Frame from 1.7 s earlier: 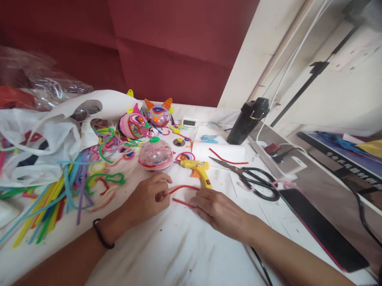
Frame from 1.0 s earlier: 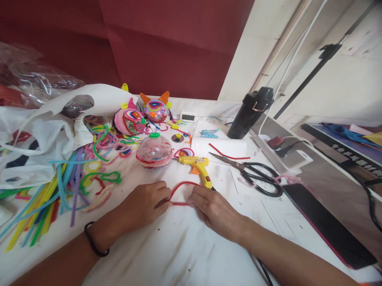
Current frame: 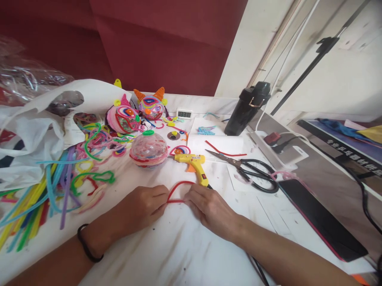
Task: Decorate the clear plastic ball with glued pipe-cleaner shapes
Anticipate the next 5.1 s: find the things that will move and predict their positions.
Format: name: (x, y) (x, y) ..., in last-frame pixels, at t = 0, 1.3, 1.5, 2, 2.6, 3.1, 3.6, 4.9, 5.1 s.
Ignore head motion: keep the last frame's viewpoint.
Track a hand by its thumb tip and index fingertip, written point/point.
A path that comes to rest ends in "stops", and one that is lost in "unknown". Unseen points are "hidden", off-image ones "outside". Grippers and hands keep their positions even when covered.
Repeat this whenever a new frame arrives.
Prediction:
red pipe cleaner: (182, 183) (182, 184) (182, 183) (182, 182) (184, 182) (194, 184) (189, 181) (187, 184) (186, 184)
left hand: (165, 200)/(164, 211) (172, 204)/(170, 201) (171, 205)/(170, 202) (171, 200)/(166, 206) (171, 200)/(165, 206) (170, 199)/(165, 207) (167, 198)/(163, 205) stops
right hand: (188, 198)/(185, 207) (189, 201)/(185, 209) (190, 201)/(184, 208) (189, 202)/(185, 209) (184, 206)/(182, 209) (204, 189)/(200, 188) (196, 197)/(195, 196) (197, 192)/(189, 185) (198, 192)/(189, 189)

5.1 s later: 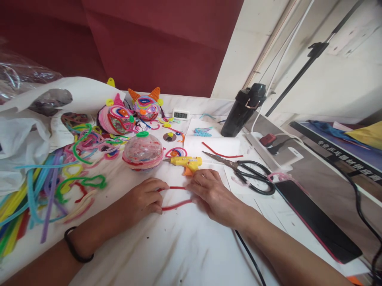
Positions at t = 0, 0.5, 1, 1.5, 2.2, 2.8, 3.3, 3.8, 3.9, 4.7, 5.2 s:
red pipe cleaner: (183, 188) (182, 189) (185, 190) (184, 188) (179, 190) (182, 206) stops
right hand: (195, 196)/(186, 193) (199, 197)/(186, 193) (202, 197)/(189, 189) (203, 196)/(190, 190) (203, 200)/(180, 191) (205, 199)/(177, 191) (205, 200)/(178, 193) (198, 196)/(178, 195) (198, 194)/(178, 195) (191, 195)/(180, 198) (192, 196)/(179, 201)

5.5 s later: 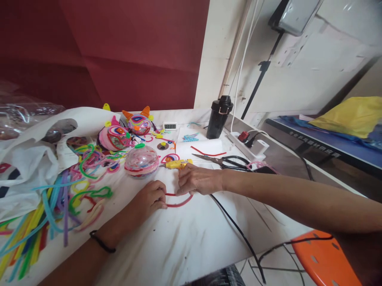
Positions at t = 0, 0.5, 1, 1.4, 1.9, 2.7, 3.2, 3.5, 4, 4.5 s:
red pipe cleaner: (183, 203) (186, 191) (186, 191) (185, 192) (186, 191) (167, 194) (166, 193) stops
left hand: (164, 202)/(161, 207) (164, 202)/(162, 207) (165, 202)/(162, 208) (167, 203)/(163, 209) (166, 204)/(163, 208) (167, 204)/(164, 206) (166, 207)/(160, 207) (162, 209)/(160, 208) stops
right hand: (187, 192)/(179, 199) (192, 193)/(180, 189) (195, 196)/(182, 188) (189, 197)/(181, 188) (191, 248)/(186, 248) (169, 207)/(166, 211) (171, 204)/(164, 209) (171, 204)/(165, 211) (173, 204)/(164, 211) (171, 204)/(161, 213)

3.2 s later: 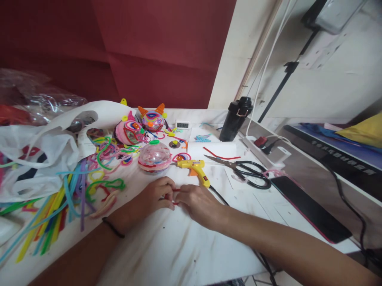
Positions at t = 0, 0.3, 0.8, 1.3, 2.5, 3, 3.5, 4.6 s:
red pipe cleaner: (176, 191) (176, 189) (175, 189) (176, 189) (178, 207) (176, 190) (182, 193) (191, 188)
left hand: (175, 204)/(170, 204) (172, 206)/(169, 204) (170, 207)/(170, 203) (171, 205)/(170, 202) (170, 204)/(172, 205) (172, 198)/(172, 207) (177, 192)/(175, 200) (184, 185)/(188, 190)
right hand: (181, 202)/(173, 206) (181, 202)/(175, 208) (183, 202)/(174, 208) (181, 202)/(171, 210) (177, 196)/(174, 199) (181, 204)/(180, 210) (186, 196)/(189, 201) (193, 184)/(197, 188)

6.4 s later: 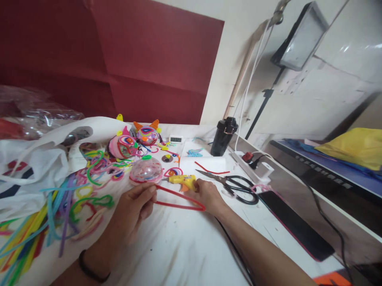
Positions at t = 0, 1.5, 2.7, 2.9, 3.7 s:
red pipe cleaner: (182, 198) (178, 196) (171, 197) (175, 197) (176, 199)
yellow hot glue gun: (187, 182) (203, 189) (197, 192) stops
left hand: (160, 188)/(156, 196) (159, 190)/(163, 192) (159, 189)/(158, 195) (160, 190)/(160, 199) (159, 190)/(160, 200)
right hand: (188, 192)/(194, 193) (200, 204)/(214, 204) (193, 203)/(197, 193) (193, 203)/(197, 194) (198, 203)/(200, 195)

